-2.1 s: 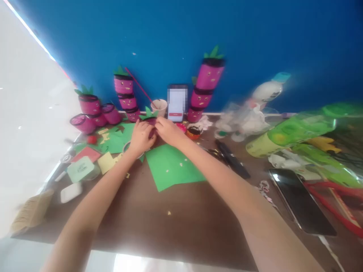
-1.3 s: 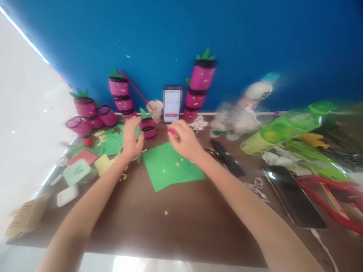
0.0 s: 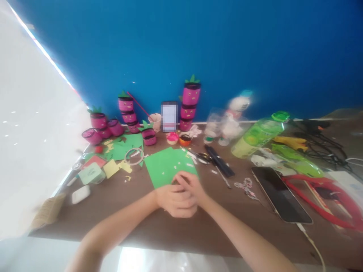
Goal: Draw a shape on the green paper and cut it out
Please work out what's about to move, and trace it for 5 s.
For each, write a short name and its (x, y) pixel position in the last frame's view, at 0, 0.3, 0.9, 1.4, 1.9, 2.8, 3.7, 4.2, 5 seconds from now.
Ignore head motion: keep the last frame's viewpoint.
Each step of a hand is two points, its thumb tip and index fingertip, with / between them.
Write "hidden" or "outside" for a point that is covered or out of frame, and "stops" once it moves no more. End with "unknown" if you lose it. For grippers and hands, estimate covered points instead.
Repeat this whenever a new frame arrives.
black-handled scissors: (202, 158) (202, 158) (202, 158) (202, 158) (201, 159) (223, 144) (201, 152) (200, 155) (207, 180)
small yellow paper piece: (125, 166) (125, 166) (125, 166) (125, 166) (125, 166) (125, 166) (125, 166) (143, 163) (165, 160)
left hand: (191, 206)/(194, 202) (182, 193)/(188, 190) (154, 160)/(151, 155) (153, 145)/(153, 139) (178, 153)/(182, 150) (175, 153)/(180, 151) (142, 140)/(144, 136) (125, 170)/(128, 162) (161, 164)/(163, 155)
right hand: (175, 175)/(175, 183) (190, 167)/(187, 165) (203, 157)/(201, 155) (213, 154)/(210, 152) (202, 159)/(200, 157) (225, 153)/(223, 141) (205, 161)/(199, 151) (204, 161)/(196, 152) (216, 190)/(205, 180)

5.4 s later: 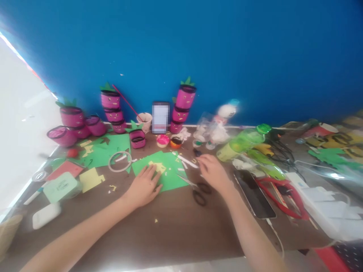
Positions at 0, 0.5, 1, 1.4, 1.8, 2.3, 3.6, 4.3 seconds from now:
ballpoint pen: hidden hidden (197, 163) (181, 166) (178, 167) (184, 174) (183, 165) (182, 165)
small yellow paper piece: (158, 167) (165, 171) (165, 170) stops
green paper sheet: (161, 172) (155, 170) (153, 170) (151, 170) stops
left hand: (159, 184)/(161, 172) (172, 193)/(168, 177) (174, 196)/(168, 176) stops
right hand: (203, 163)/(196, 160) (205, 171)/(205, 169) (197, 164)/(194, 155) (186, 162)/(184, 161) (168, 157)/(166, 158) (166, 164)/(168, 169) (163, 162)/(172, 171) (164, 161)/(174, 169)

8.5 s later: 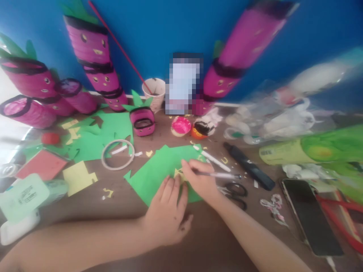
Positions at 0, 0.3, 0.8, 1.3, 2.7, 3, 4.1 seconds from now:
black-handled scissors: (233, 193) (233, 193) (233, 193) (233, 193) (227, 197) (228, 195) (206, 210)
ballpoint pen: (212, 175) (211, 175) (211, 175) (227, 187) hidden hidden (265, 202)
small yellow paper piece: (179, 175) (178, 174) (179, 175) (182, 174) (179, 178) (179, 178) (185, 156)
left hand: (191, 216)/(187, 184) (191, 216)/(187, 184) (191, 216)/(187, 184) (191, 216)/(186, 184) (181, 171)/(184, 162) (179, 171)/(184, 166) (179, 158)/(170, 147)
right hand: (183, 161)/(196, 177) (181, 162)/(193, 178) (182, 162)/(195, 179) (199, 162)/(191, 168) (245, 198)/(238, 192) (246, 199)/(236, 191) (201, 212)/(205, 217)

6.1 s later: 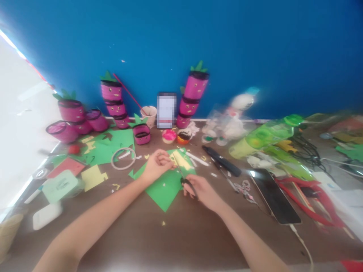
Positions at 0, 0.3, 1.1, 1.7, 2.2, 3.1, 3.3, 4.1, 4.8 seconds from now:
left hand: (175, 162)/(167, 156) (176, 162)/(167, 157) (175, 162)/(167, 156) (175, 161)/(167, 156) (174, 160)/(169, 158) (176, 166)/(172, 168) (176, 165)/(173, 169) (174, 166)/(171, 170) (172, 166)/(170, 171)

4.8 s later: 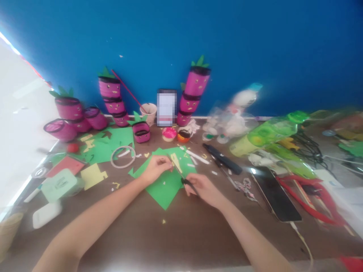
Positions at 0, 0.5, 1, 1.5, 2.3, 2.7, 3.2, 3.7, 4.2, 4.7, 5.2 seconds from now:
black-handled scissors: (184, 180) (184, 179) (185, 179) (186, 178) (190, 175) (193, 173) (200, 169) (200, 170) (197, 172) (197, 175) (195, 175)
small yellow paper piece: (176, 162) (175, 164) (173, 161) (173, 161) (177, 161) (179, 165) (157, 137) stops
left hand: (173, 165)/(170, 169) (173, 164)/(171, 167) (173, 164)/(172, 168) (174, 165)/(171, 170) (171, 163)/(170, 166) (174, 163)/(172, 168) (156, 144)/(156, 146) (181, 169)/(180, 173) (183, 175)/(184, 182) (183, 176)/(183, 176) (181, 180)/(182, 182)
right hand: (182, 186)/(189, 188) (182, 185)/(189, 187) (184, 187)/(193, 188) (186, 184)/(190, 189) (192, 178)/(193, 185) (202, 173)/(196, 181) (209, 169)/(201, 175) (192, 177)/(195, 174) (187, 179)/(192, 173) (186, 181)/(190, 175) (185, 182)/(191, 176)

